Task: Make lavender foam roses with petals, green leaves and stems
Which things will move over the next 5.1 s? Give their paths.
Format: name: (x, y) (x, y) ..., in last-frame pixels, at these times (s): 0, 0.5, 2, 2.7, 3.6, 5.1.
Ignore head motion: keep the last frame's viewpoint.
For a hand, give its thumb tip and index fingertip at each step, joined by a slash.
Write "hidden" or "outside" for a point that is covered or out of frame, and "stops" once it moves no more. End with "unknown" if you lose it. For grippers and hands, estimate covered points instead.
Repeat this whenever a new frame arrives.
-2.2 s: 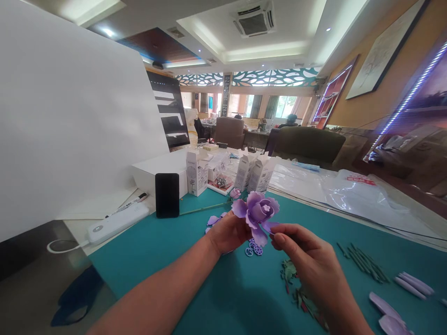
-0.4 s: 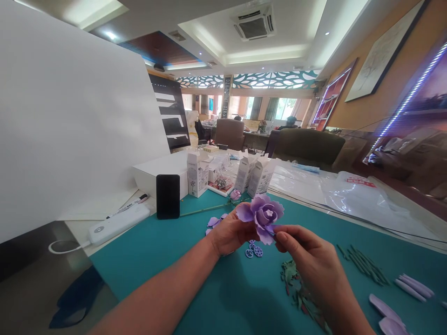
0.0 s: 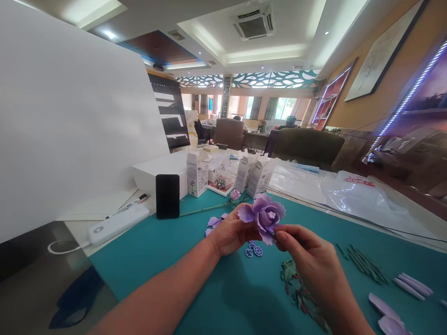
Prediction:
right hand: (276, 232)/(272, 234) (275, 232)/(270, 234) (274, 235)/(273, 240) (272, 233)/(274, 235) (269, 232)/(276, 216) (268, 233)/(270, 249)

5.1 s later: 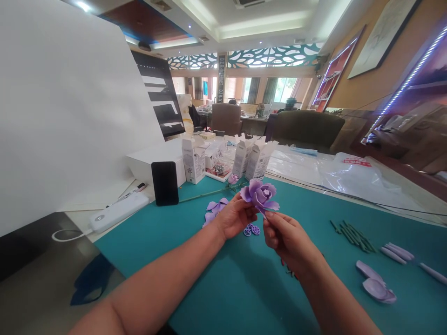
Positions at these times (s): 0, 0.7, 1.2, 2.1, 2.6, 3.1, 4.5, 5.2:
lavender rose head: (260, 196) (252, 196) (252, 206) (230, 185) (239, 184) (248, 195) (254, 205) (255, 206)
left hand: (256, 202)/(251, 197) (248, 198)/(251, 200) (245, 200)/(250, 198) (230, 191)/(237, 195) (235, 189)/(242, 196) (245, 194)/(251, 201) (256, 201)/(254, 203) (257, 201)/(253, 201)
right hand: (264, 211)/(265, 226) (270, 210)/(271, 232) (269, 215)/(278, 236) (240, 226)/(231, 223) (233, 222)/(230, 227) (259, 220)/(258, 223) (272, 222)/(270, 226) (269, 223)/(268, 227)

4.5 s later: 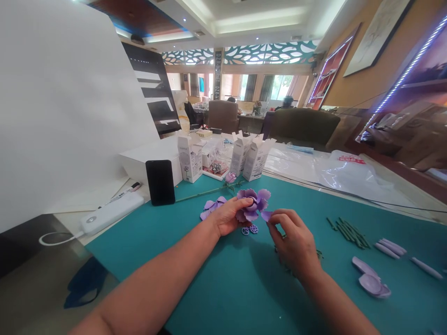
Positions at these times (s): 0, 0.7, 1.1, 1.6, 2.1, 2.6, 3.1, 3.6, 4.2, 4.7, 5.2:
lavender rose head: (252, 204) (253, 205) (253, 205) (254, 205) (255, 206) (254, 205) (259, 206) (262, 210) (266, 217) (256, 207) (256, 207)
left hand: (254, 200)/(252, 202) (255, 200)/(251, 200) (256, 200)/(251, 200) (259, 203)/(253, 200) (261, 205)/(255, 200) (259, 203)/(252, 197) (264, 211)/(252, 191) (268, 217)/(256, 194) (272, 225)/(262, 201) (262, 208)/(258, 199) (262, 208)/(257, 200)
right hand: (271, 221)/(268, 226) (268, 223)/(266, 226) (268, 223)/(265, 227) (266, 224)/(265, 227) (266, 225)/(264, 229) (268, 225)/(264, 223) (275, 212)/(274, 214) (278, 212)/(276, 215) (280, 209)/(276, 208) (270, 217)/(267, 223) (267, 220)/(267, 228)

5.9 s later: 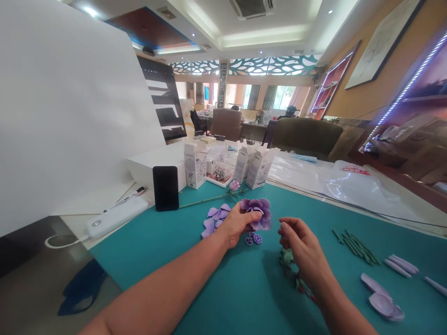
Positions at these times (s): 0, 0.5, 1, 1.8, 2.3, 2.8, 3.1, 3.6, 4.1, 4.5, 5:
lavender rose head: (257, 213) (251, 204) (246, 200) (254, 204) (262, 213) (266, 219) (267, 227) (263, 217) (256, 210) stops
left hand: (264, 214)/(258, 206) (252, 199)/(249, 196) (236, 188)/(245, 190) (256, 202)/(254, 195) (262, 207)/(261, 204) (266, 214)/(266, 210) (271, 221)/(270, 217) (258, 206)/(263, 210) (260, 209)/(258, 203) (261, 212)/(258, 204) (253, 201)/(254, 202)
right hand: (280, 222)/(278, 223) (270, 214)/(265, 214) (271, 209)/(262, 210) (273, 213)/(271, 206) (274, 213)/(273, 215) (278, 212)/(274, 208) (276, 214)/(271, 212) (283, 212)/(278, 210) (259, 227)/(258, 225) (258, 227)/(257, 227) (274, 213)/(274, 213)

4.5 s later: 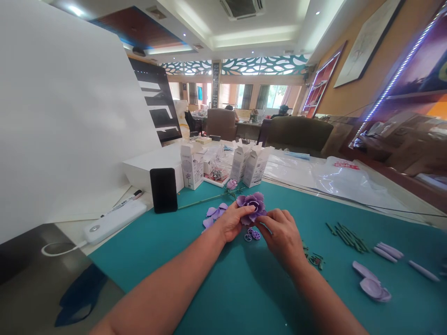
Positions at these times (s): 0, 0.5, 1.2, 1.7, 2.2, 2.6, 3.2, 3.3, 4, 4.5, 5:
lavender rose head: (252, 207) (252, 207) (265, 216) (276, 218) (280, 219) (279, 218) (286, 217) (288, 218) (311, 247) (306, 246) (305, 249)
green stem with pink bud: (221, 195) (221, 195) (221, 195) (221, 195) (221, 195) (225, 192) (237, 211) (238, 214) (279, 281) (275, 279) (270, 279)
left hand: (259, 208)/(255, 202) (251, 198)/(252, 200) (272, 232)/(268, 201) (224, 181)/(225, 179) (230, 182)/(230, 183) (235, 188)/(234, 189) unknown
right hand: (256, 223)/(255, 223) (271, 209)/(271, 209) (279, 205)/(257, 208) (291, 209)/(273, 207) (293, 209)/(277, 207) (291, 207)/(274, 206) (299, 207)/(283, 206) (300, 207)/(285, 206) (316, 234)/(304, 228) (309, 238)/(299, 229) (305, 245)/(300, 228)

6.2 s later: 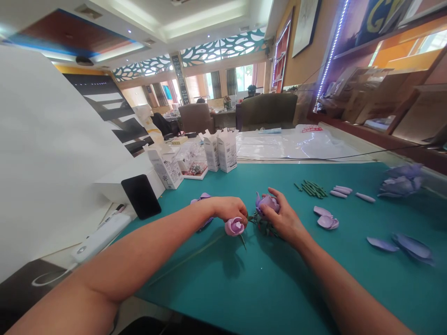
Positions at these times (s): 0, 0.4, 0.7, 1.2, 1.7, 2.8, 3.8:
lavender rose head: (267, 205) (267, 205) (262, 198) (238, 119) (236, 122) (307, 141) (394, 154)
green stem with pink bud: (225, 234) (225, 235) (219, 235) (235, 200) (265, 194) (354, 205) outside
left hand: (245, 225)/(242, 229) (246, 226)/(243, 230) (242, 220)/(239, 225) (241, 159)/(243, 165) (236, 166)/(238, 173) (279, 204)/(275, 206) (357, 205)/(370, 203)
right hand: (262, 205)/(267, 190) (262, 204)/(268, 189) (270, 193)/(275, 177) (230, 220)/(227, 212) (262, 208)/(256, 207) (370, 232)/(360, 233) outside

